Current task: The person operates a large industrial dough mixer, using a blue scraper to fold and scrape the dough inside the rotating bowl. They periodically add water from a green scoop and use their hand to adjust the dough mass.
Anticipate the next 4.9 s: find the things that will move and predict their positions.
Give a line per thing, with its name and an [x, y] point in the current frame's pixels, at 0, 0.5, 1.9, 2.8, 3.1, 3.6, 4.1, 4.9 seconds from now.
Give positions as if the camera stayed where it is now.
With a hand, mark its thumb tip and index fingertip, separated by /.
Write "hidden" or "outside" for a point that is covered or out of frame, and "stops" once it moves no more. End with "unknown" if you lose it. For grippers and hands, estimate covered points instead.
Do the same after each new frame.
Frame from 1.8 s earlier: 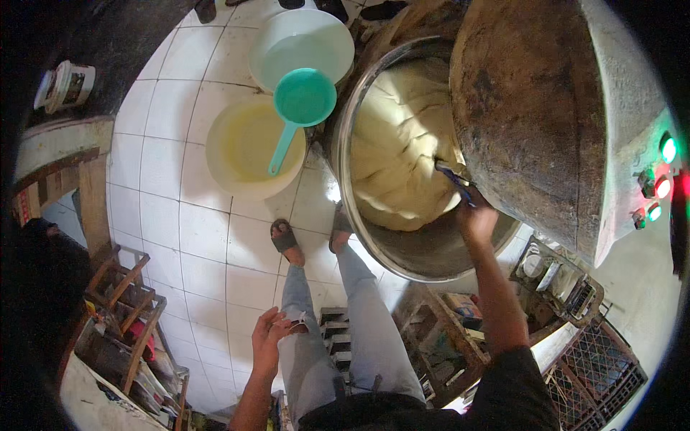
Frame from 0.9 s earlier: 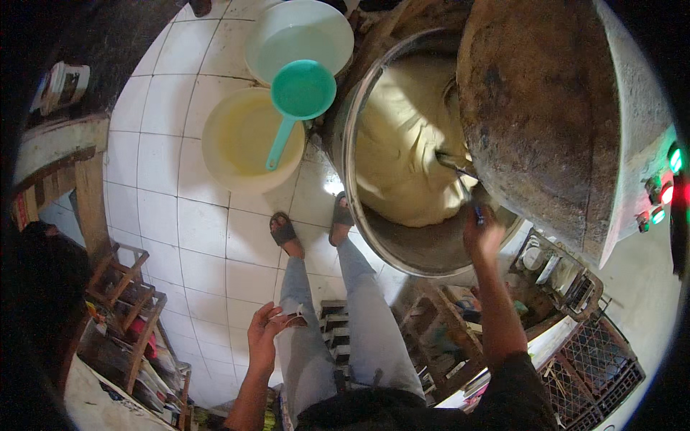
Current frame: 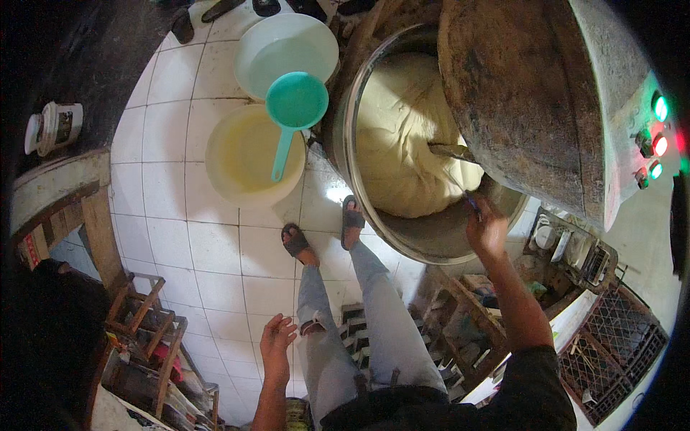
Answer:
blue plastic dough scraper: [466, 195] [470, 186] [469, 230] [436, 186] [459, 162] [474, 176] [485, 190] [507, 229]
right hand: [469, 205]/[469, 192] [471, 198]/[470, 186] [463, 223]/[463, 215] [445, 196]/[445, 188] [467, 177]/[470, 166] [475, 187]/[475, 175] [481, 197]/[482, 186] [513, 244]/[515, 233]

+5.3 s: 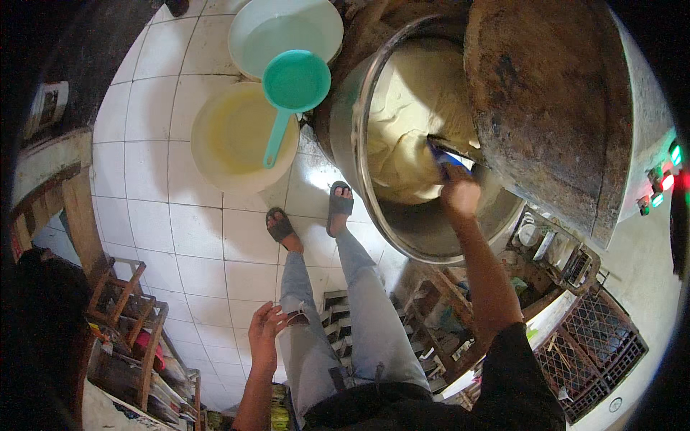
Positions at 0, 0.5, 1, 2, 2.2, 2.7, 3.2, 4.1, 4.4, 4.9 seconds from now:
blue plastic dough scraper: [444, 159] [461, 224] [415, 152] [321, 277] [305, 303] [289, 313] [300, 320] [291, 323] [291, 332] [297, 330]
left hand: [273, 314]/[272, 303] [267, 317]/[265, 305] [269, 320]/[268, 308] [363, 332]/[343, 268] [342, 317]/[316, 248] [310, 361]/[276, 276] [312, 351]/[288, 287] [296, 348]/[285, 294] [295, 355]/[286, 305] [305, 357]/[291, 300]
right hand: [449, 178]/[447, 163] [468, 233]/[469, 223] [420, 168]/[419, 157] [363, 376]/[338, 315] [393, 399]/[342, 341] [392, 167]/[381, 156] [386, 194]/[385, 172] [361, 183]/[352, 167] [395, 208]/[383, 194] [369, 182]/[365, 152]

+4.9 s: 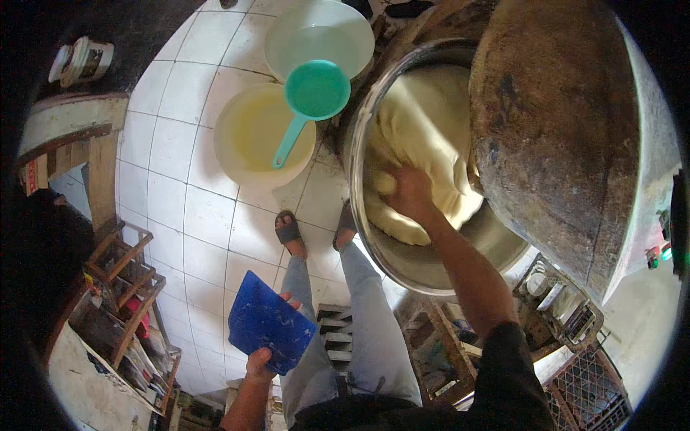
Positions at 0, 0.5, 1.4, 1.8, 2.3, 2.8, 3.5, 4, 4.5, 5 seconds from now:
blue plastic dough scraper: [271, 323] [274, 311] [201, 284] [160, 259] [159, 241] [191, 273] [205, 286] [204, 281] [205, 278] [210, 279]
green plastic water scoop: [317, 93] [317, 93] [317, 93] [323, 96] [391, 261] [515, 309] [501, 283] [502, 281] [508, 289] [516, 292]
left hand: [268, 350]/[274, 295] [267, 333]/[278, 283] [192, 296]/[209, 258] [148, 266]/[175, 242] [147, 248]/[171, 219] [181, 286]/[205, 249] [196, 303]/[218, 260] [194, 297]/[218, 259] [196, 294]/[220, 257] [200, 295]/[225, 256]
right hand: [382, 199]/[383, 168] [387, 176]/[378, 151] [280, 212]/[303, 182] [288, 125]/[286, 136] [327, 354]/[326, 336] [461, 333]/[460, 328] [445, 319]/[451, 310] [448, 317]/[453, 311] [453, 321]/[460, 314] [460, 322]/[468, 316]

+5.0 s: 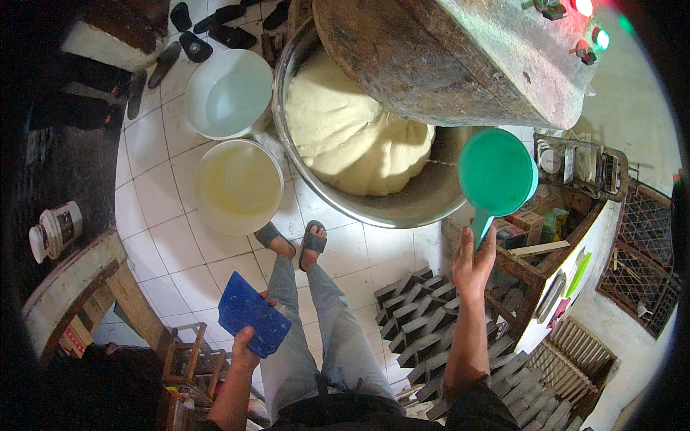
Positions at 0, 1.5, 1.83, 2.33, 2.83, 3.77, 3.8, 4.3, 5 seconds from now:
blue plastic dough scraper: [253, 315] [260, 310] [261, 308] [260, 308] [262, 307] stops
green plastic water scoop: [497, 175] [510, 172] [513, 172] [514, 172] [515, 172] [519, 171] stops
left hand: [250, 329]/[257, 292] [258, 323]/[264, 288] [259, 322]/[267, 287] [259, 321]/[265, 286] [260, 321]/[266, 286] [264, 319]/[270, 284] stops
right hand: [467, 229]/[474, 221] [481, 223]/[485, 220] [483, 223]/[486, 219] [484, 222]/[486, 219] [485, 221]/[486, 218] [488, 218]/[490, 218] [488, 218]/[490, 218] [491, 217]/[492, 217] [490, 217]/[495, 217]

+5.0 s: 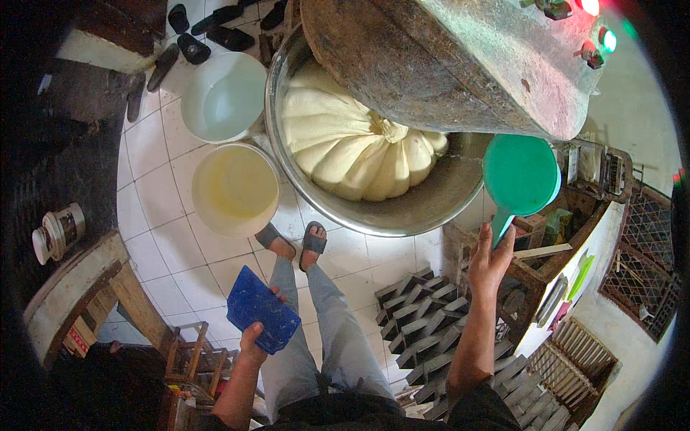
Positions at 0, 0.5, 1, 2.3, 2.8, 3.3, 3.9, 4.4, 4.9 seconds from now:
blue plastic dough scraper: [262, 310] [263, 311] [262, 310] [262, 313] [263, 315] [263, 317] [236, 324] [197, 326] [193, 307]
green plastic water scoop: [522, 178] [522, 178] [520, 178] [528, 181] [534, 186] [535, 188] [250, 243] [233, 136] [251, 129]
left hand: [260, 324]/[266, 287] [261, 325]/[267, 289] [260, 326]/[267, 289] [260, 328]/[267, 291] [262, 330]/[267, 292] [262, 333]/[269, 295] [234, 334]/[245, 307] [188, 332]/[201, 309] [184, 314]/[201, 288]
right hand: [487, 225]/[493, 224] [489, 225]/[492, 224] [487, 225]/[492, 225] [492, 229]/[494, 227] [496, 231]/[498, 232] [495, 232]/[501, 225] [304, 304]/[312, 288] [248, 177]/[261, 177] [262, 179]/[282, 163]

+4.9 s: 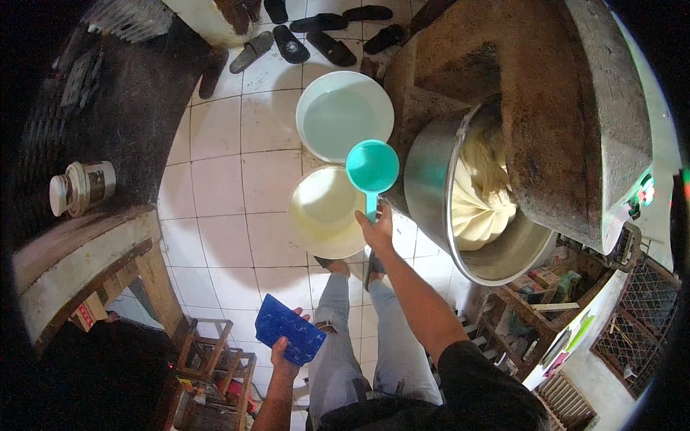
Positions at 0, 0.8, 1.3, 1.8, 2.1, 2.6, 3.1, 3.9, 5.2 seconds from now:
blue plastic dough scraper: [289, 330] [494, 263] [496, 239] [495, 232] [463, 197] [468, 234] [471, 239] [468, 197] [481, 192]
green plastic water scoop: [372, 168] [356, 171] stops
left hand: [284, 338]/[292, 310] [478, 333]/[434, 297] [383, 351]/[358, 342] [352, 366]/[337, 359] [349, 362]/[336, 357] [369, 357]/[353, 351] [369, 362]/[355, 355] [351, 361]/[340, 355] [367, 358]/[355, 352]
right hand: [359, 213]/[378, 202] [501, 279]/[502, 269] [489, 244]/[491, 230] [496, 242]/[497, 231] [471, 216]/[473, 212] [472, 241]/[472, 233] [479, 245]/[478, 237] [482, 211]/[480, 203] [493, 210]/[491, 201]

